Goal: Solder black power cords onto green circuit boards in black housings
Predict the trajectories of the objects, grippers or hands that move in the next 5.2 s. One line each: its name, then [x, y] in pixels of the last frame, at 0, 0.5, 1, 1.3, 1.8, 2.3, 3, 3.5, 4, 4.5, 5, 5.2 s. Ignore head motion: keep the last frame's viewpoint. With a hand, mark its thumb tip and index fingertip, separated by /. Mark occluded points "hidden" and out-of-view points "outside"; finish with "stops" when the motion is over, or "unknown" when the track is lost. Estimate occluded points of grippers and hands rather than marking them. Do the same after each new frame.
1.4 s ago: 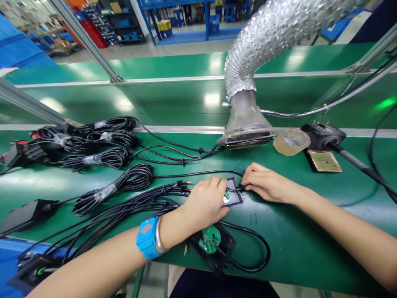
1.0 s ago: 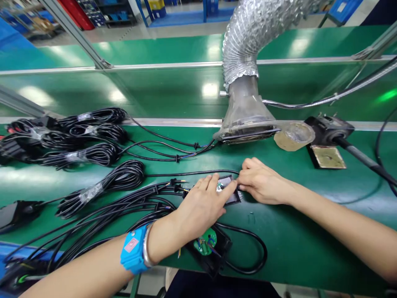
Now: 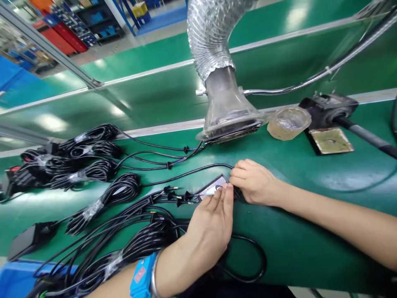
black housing with green circuit board: [215, 190] [223, 195] [216, 208] [214, 209] [216, 206] [209, 200] [207, 197] [207, 198] [214, 197] [218, 192] [217, 183] [218, 183]
black power cord with strain relief: hidden hidden [153, 236] [159, 226] [159, 214] [151, 212] [153, 210] [149, 214] [151, 214] [154, 209] stops
left hand: [220, 219]/[231, 189] [226, 221]/[234, 187] [193, 211]/[200, 206] [219, 217]/[210, 197] [224, 219]/[213, 202] [206, 196]/[201, 207] [192, 201]/[195, 203] [193, 197]/[196, 197] [198, 198]/[202, 195] [201, 197]/[204, 201] [202, 196]/[203, 198] [203, 197]/[201, 205]
right hand: [238, 180]/[238, 187] [235, 181]/[237, 185] [230, 200]/[219, 198] [219, 205]/[220, 203] [215, 206]/[216, 205] [210, 201]/[215, 203] [205, 198]/[210, 197] [206, 202]/[205, 192] [215, 209]/[206, 187] [217, 208]/[215, 183] [211, 208]/[205, 187] [207, 217]/[213, 202]

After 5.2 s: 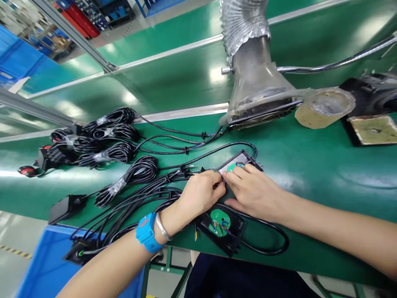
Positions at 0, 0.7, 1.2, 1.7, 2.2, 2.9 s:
black housing with green circuit board: [239, 170] [238, 176] [237, 177] [251, 169] [252, 168] [240, 181]
black power cord with strain relief: [172, 190] [170, 192] [168, 193] [174, 193] [177, 193] [164, 214]
left hand: [221, 184]/[219, 191] [222, 182]/[219, 187] [221, 185]/[218, 185] [253, 183]/[254, 160] [253, 183]/[253, 158] [198, 204]/[205, 174]
right hand: [225, 203]/[230, 189] [239, 190]/[231, 172] [237, 197]/[228, 175] [260, 177]/[255, 161] [259, 178]/[256, 160] [246, 219]/[250, 206]

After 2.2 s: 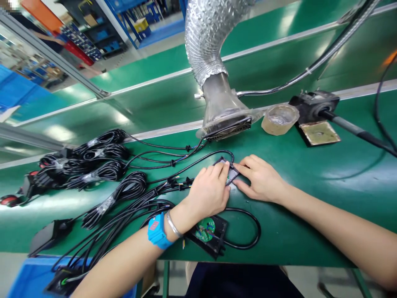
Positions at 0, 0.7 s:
black housing with green circuit board: [226, 172] [212, 184]
black power cord with strain relief: [161, 202] [147, 221]
left hand: [230, 186]/[229, 164] [178, 209]/[184, 182]
right hand: [235, 180]/[232, 166] [223, 218]/[227, 207]

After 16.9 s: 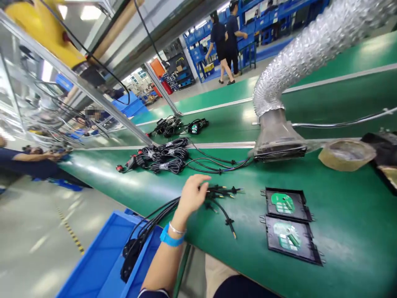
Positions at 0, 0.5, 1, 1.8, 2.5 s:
black power cord with strain relief: [214, 202] [214, 202] [214, 202] [218, 210] [235, 211]
soldering iron: hidden hidden [312, 234] [289, 236] [311, 241]
left hand: [210, 186]/[214, 182] [159, 178]/[162, 179] unknown

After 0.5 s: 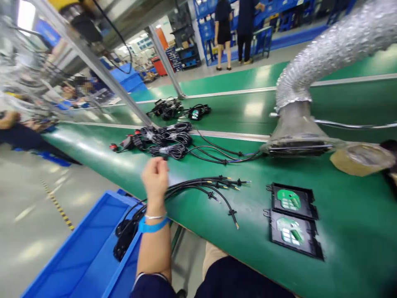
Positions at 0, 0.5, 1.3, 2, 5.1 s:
black power cord with strain relief: [214, 190] [214, 190] [221, 200] [238, 203] [221, 204]
soldering iron: hidden [318, 231] [295, 231] [324, 239] [286, 235]

